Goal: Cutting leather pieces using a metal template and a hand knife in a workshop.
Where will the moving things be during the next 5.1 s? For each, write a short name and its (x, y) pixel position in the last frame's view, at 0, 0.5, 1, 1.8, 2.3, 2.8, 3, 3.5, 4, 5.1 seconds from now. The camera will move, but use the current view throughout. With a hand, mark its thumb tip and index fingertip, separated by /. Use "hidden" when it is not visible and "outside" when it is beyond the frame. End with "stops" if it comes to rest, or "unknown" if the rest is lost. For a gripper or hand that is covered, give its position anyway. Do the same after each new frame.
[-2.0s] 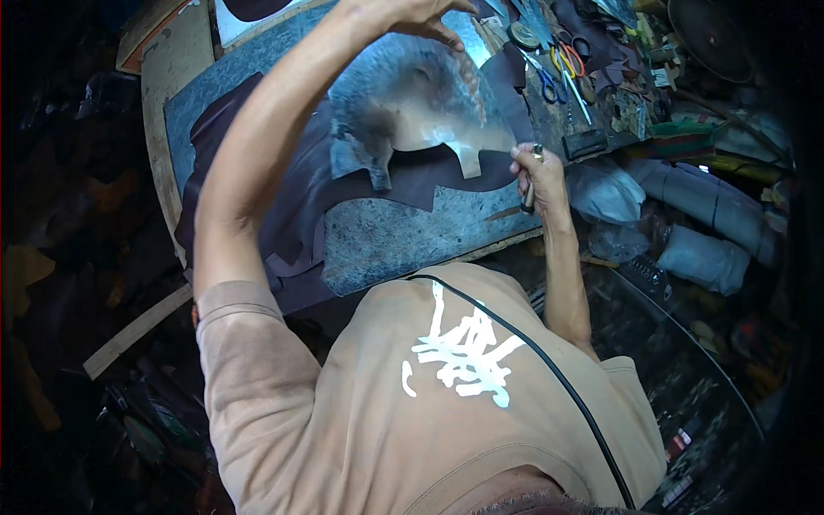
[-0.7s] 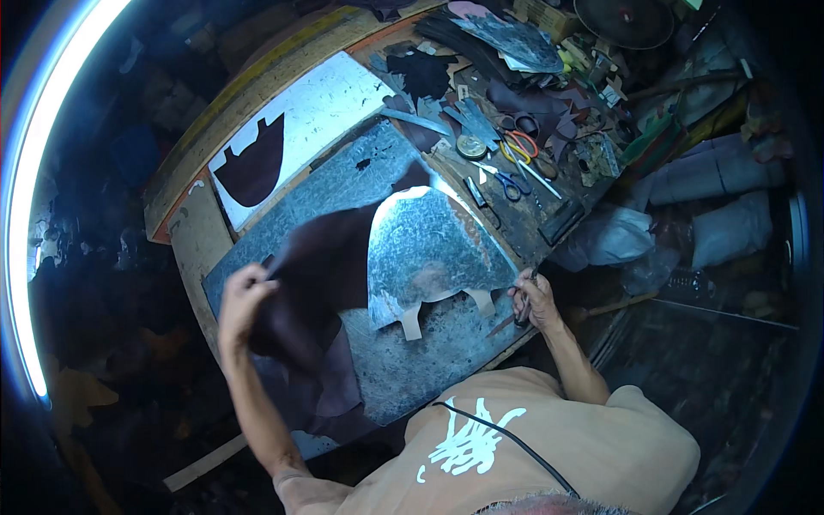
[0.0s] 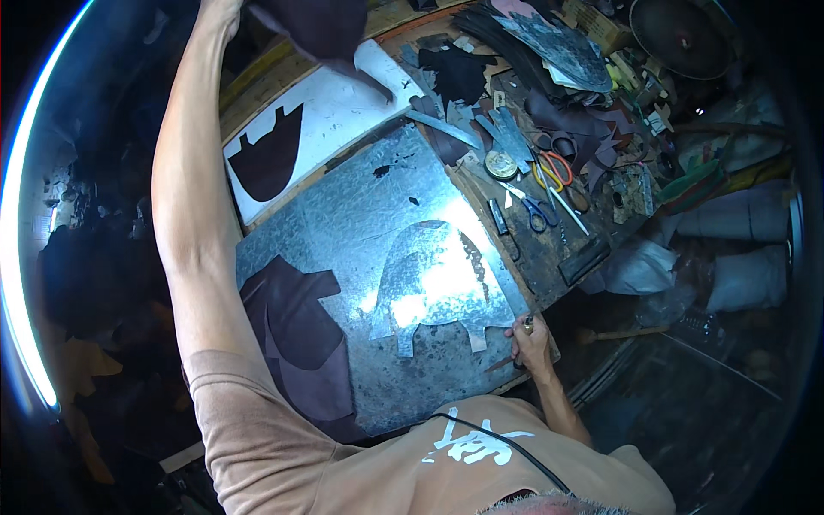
shiny metal template with two tabs: (440, 277) (440, 277) (440, 277) (440, 277) (440, 277) (440, 277) (440, 277) (440, 277) (440, 277) (472, 264)
small dark brown leather offcut: (315, 26) (363, 61) (363, 61) (363, 61) (363, 61) (363, 61) (363, 61) (363, 61) hidden hidden
large dark brown leather hide: (296, 341) (296, 341) (296, 341) (296, 341) (322, 358) (324, 363) (323, 367) (268, 393) (269, 333) (296, 361)
hand knife with dark handle: (524, 340) (529, 338) (556, 286) (438, 293) (345, 265) (274, 270) (290, 286) (334, 327) (390, 372) (621, 313)
left hand: outside (331, 211)/(325, 200) (281, 415)/(274, 415) (336, 390)/(331, 378) (260, 350)/(241, 343) (353, 448)/(344, 453) (374, 431)/(362, 430) (267, 461)/(268, 467) (155, 244)/(135, 217) (430, 384)/(398, 368)
right hand: (516, 323)/(514, 326) (519, 323)/(519, 326) (539, 286)/(543, 268) (423, 302)/(438, 294) (338, 279)/(341, 257) (284, 275)/(265, 269) (259, 281)/(245, 285) (259, 243)/(254, 224) (373, 377)/(383, 374) (591, 313)/(586, 299)

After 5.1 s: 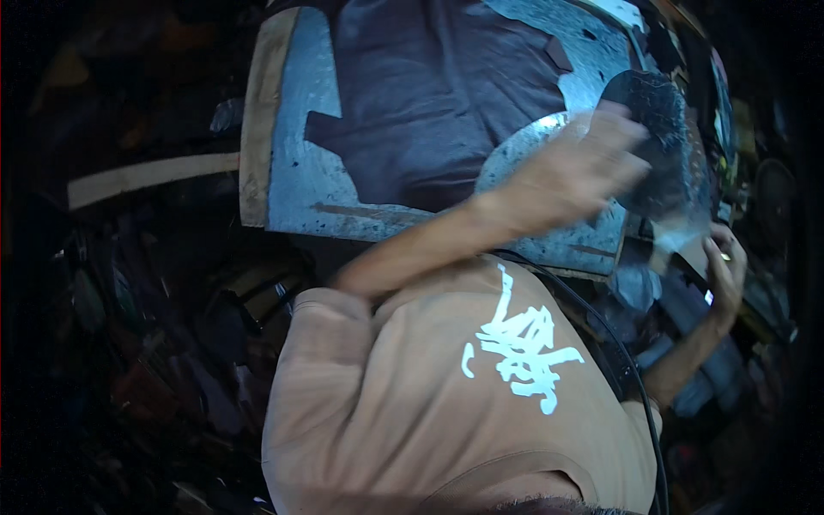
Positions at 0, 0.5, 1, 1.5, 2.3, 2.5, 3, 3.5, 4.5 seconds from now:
shiny metal template with two tabs: (654, 148) (469, 124) (417, 136) (417, 136) (417, 136) (521, 153) (655, 272) (592, 119) (498, 149)
large dark brown leather hide: (431, 90) (431, 90) (429, 47) (418, 55) (491, 63) stops
hand knife with dark handle: (724, 255) (644, 162) (566, 106) (553, 120) (591, 192) (570, 219) (619, 353) (613, 214) hidden
left hand: (604, 208)/(636, 170) (383, 99)/(393, 90) (361, 198)/(328, 184) (353, 193)/(349, 186) (509, 227)/(508, 236) (532, 141)/(521, 120) (545, 93)/(534, 56) (568, 255)/(569, 211) (439, 144)/(424, 110)
right hand: (708, 242)/(704, 232) (773, 184)/(775, 154) (549, 88)/(563, 82) (532, 95)/(537, 99) (580, 172)/(576, 171) (562, 191)/(563, 189) (639, 337)/(644, 329) (618, 178)/(623, 179) (545, 188)/(565, 162)

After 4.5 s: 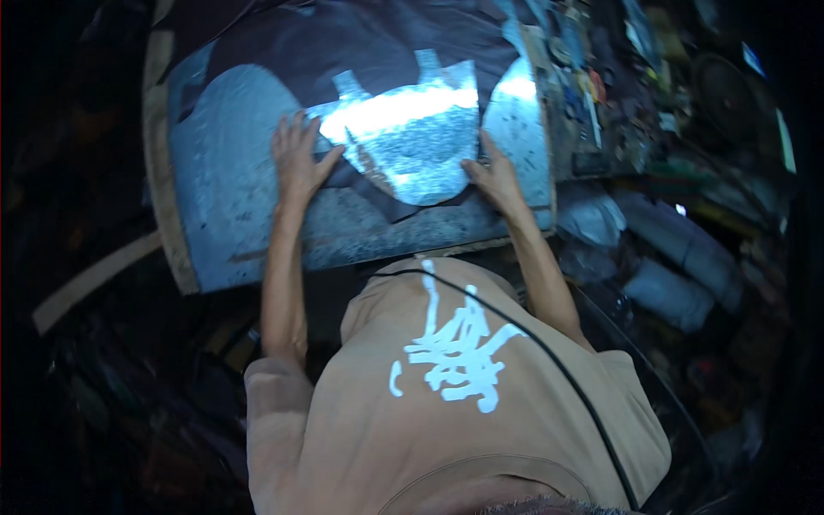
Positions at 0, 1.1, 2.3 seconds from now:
left hand: (341, 148)/(317, 119) (361, 155)/(327, 113) (359, 163)/(325, 121)
right hand: (464, 162)/(483, 129) (471, 171)/(488, 131) (477, 173)/(483, 132)

